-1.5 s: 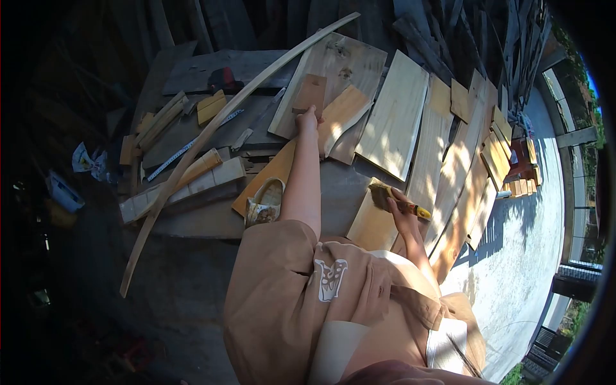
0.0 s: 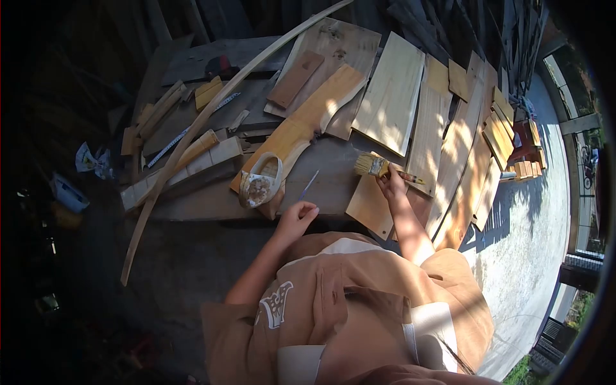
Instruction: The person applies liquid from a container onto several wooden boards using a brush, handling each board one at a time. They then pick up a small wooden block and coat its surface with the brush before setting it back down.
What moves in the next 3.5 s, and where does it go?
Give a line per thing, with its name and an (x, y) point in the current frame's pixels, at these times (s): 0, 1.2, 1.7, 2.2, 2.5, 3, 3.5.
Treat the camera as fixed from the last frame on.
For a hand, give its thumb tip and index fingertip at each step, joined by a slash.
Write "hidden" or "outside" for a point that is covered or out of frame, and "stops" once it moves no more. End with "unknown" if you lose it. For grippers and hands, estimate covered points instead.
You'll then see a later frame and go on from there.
yellow-handled paintbrush: (387, 170) (263, 144) (377, 90) (413, 136) stops
stained white plastic container: (261, 183) (274, 182) (377, 123) (398, 163) (394, 161) (390, 163) (390, 163)
left hand: (317, 210)/(316, 209) (262, 187)/(254, 183) (378, 125)/(371, 120) (399, 162)/(398, 149) (387, 163)/(386, 136) (284, 198)/(268, 185) (279, 272)/(264, 268)
right hand: (390, 163)/(386, 163) (300, 143)/(304, 119) (401, 188)/(406, 182) (408, 208)/(411, 204) (405, 203)/(407, 198) (373, 215)/(373, 208) (343, 216)/(342, 209)

